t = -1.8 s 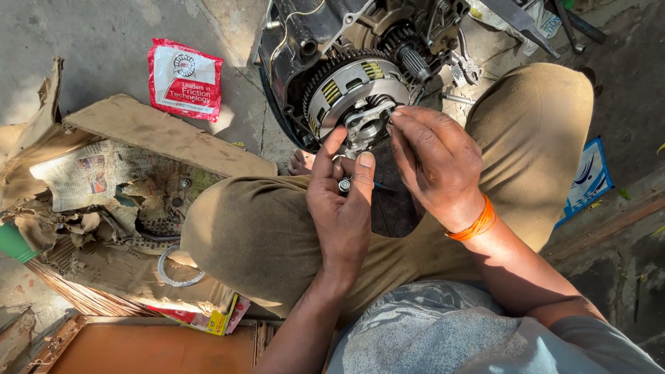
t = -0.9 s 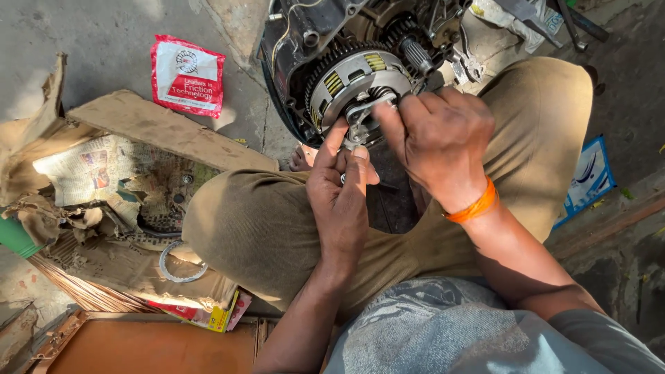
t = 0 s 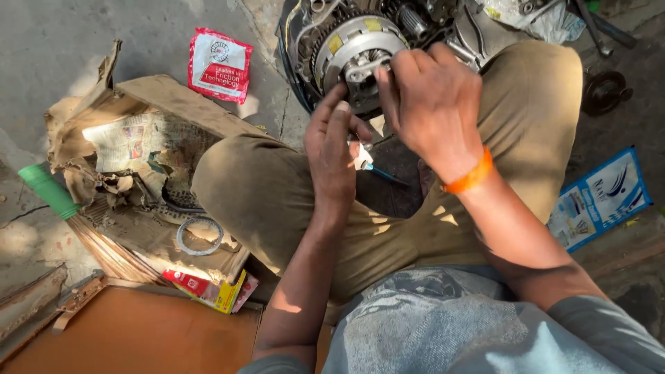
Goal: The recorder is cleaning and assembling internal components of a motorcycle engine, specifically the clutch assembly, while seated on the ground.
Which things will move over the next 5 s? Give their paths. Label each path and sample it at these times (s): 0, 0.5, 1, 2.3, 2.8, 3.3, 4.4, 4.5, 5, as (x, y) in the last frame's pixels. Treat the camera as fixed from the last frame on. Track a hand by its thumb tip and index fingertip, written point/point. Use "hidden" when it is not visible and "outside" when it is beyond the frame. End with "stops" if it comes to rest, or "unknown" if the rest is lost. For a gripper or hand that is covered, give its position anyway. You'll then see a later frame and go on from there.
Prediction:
left hand: (341, 107)/(343, 85) (333, 121)/(322, 98) (346, 122)/(333, 94) (363, 117)/(366, 105) (363, 61)/(359, 51) (353, 57)/(350, 41) (329, 97)/(323, 77) (328, 98)/(322, 77) (323, 100)/(319, 79)

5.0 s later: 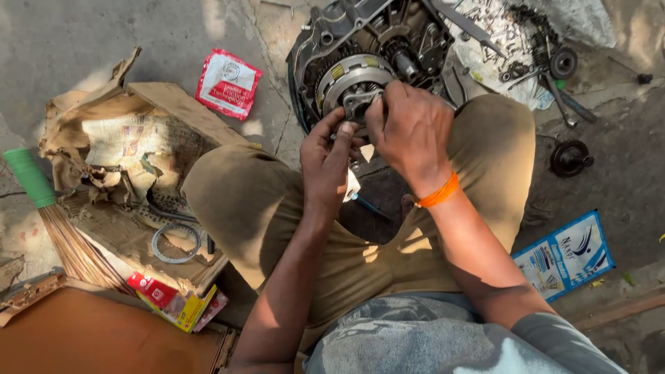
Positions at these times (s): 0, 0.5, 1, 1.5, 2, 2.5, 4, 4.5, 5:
small steel hex bolt: hidden hidden (363, 145) (356, 121) (354, 125) (351, 122) hidden hidden hidden
left hand: (348, 128)/(345, 110) (352, 127)/(347, 111) (354, 131)/(356, 134) (338, 127)/(343, 116) (342, 132)/(350, 119) (344, 130)/(349, 117) (344, 135)/(354, 119) (341, 135)/(352, 121) (340, 138)/(348, 119)
right hand: (377, 98)/(392, 108) (377, 99)/(394, 116) (368, 149)/(364, 138) (361, 135)/(358, 121) (353, 127)/(368, 134) (353, 130)/(357, 121) (354, 120)/(370, 130) stops

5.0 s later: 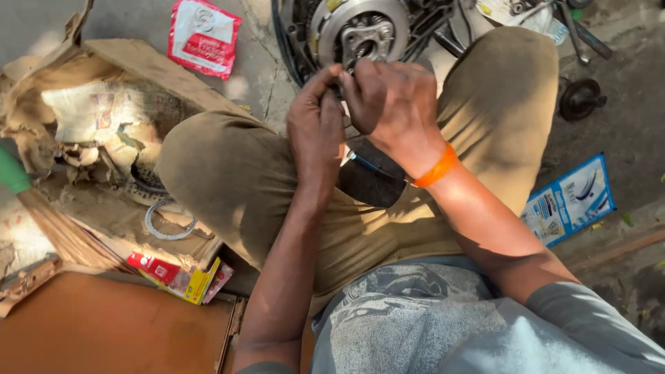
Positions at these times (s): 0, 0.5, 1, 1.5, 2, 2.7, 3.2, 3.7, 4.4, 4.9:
left hand: (328, 94)/(335, 70) (326, 91)/(335, 68) (328, 90)/(339, 70) (326, 94)/(335, 70) (328, 91)/(342, 72) (329, 98)/(339, 70) (332, 94)/(341, 66) (367, 84)/(378, 54) (378, 74)/(397, 48) (382, 68)/(399, 43)
right hand: (344, 74)/(366, 86) (343, 76)/(363, 86) (344, 79)/(365, 86) (346, 77)/(363, 89) (340, 78)/(362, 89) (342, 74)/(362, 88) (345, 70)/(363, 81) (392, 65)/(412, 76) (411, 59)/(431, 62) (413, 61)/(427, 69)

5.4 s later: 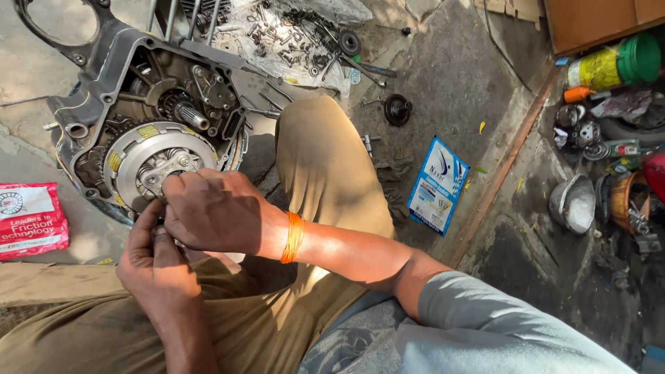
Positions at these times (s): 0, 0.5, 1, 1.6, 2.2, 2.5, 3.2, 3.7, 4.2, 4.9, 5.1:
small steel hex bolt: hidden hidden hidden hidden (146, 255) (183, 269) (178, 228) (160, 235) (164, 230) hidden hidden
small steel hex bolt: hidden hidden hidden hidden hidden hidden (157, 280) (140, 273) (106, 245) (102, 234) hidden
left hand: (161, 228)/(162, 203) (155, 226)/(157, 200) (149, 232)/(147, 203) (155, 265)/(147, 239) (157, 266)/(147, 251) (185, 268)/(168, 264) (163, 273)/(158, 259) (154, 266)/(143, 259) (112, 250)/(94, 240) (116, 243)/(104, 236) (115, 248)/(107, 231)
right hand: (169, 216)/(189, 206) (165, 217)/(185, 208) (159, 209)/(169, 199) (144, 259)/(159, 249) (148, 269)/(159, 263) (198, 271)/(186, 270) (193, 229)/(193, 221) (165, 241)/(168, 230) (156, 237)/(179, 228) (147, 236)/(175, 232) (149, 238)/(175, 229)

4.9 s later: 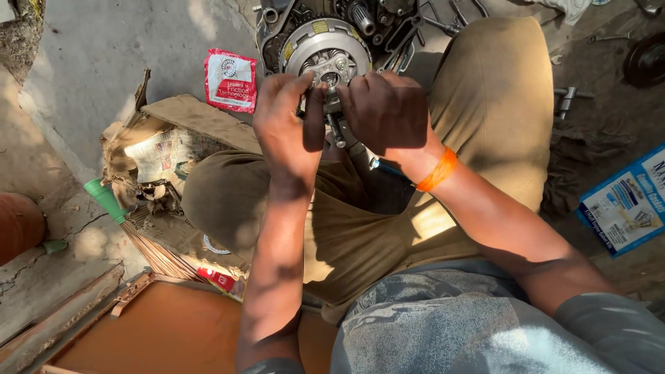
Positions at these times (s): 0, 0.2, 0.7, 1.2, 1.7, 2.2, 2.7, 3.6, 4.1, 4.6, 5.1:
left hand: (318, 91)/(312, 79) (315, 95)/(316, 75) (319, 94)/(316, 77) (320, 95)/(322, 71) (331, 84)/(317, 76) (332, 85)/(331, 70) (325, 70)/(312, 61) (321, 72)/(314, 61) (312, 93)/(323, 66) (311, 91)/(324, 58) (307, 101)/(323, 62)
right hand: (342, 93)/(365, 101) (343, 98)/(367, 100) (337, 103)/(365, 95) (342, 104)/(368, 107) (349, 95)/(369, 102) (350, 84)/(370, 92) (344, 79)/(365, 80) (346, 78)/(363, 83) (347, 87)/(369, 90) stops

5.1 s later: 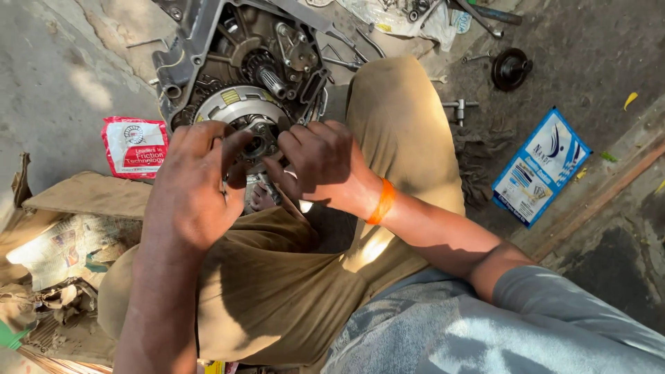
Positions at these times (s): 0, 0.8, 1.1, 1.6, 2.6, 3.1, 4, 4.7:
left hand: (237, 178)/(243, 138) (239, 177)/(244, 150) (243, 170)/(242, 157) (250, 159)/(239, 157) (251, 161)/(246, 152) (244, 165)/(242, 157) (248, 168)/(242, 150) (237, 169)/(234, 154)

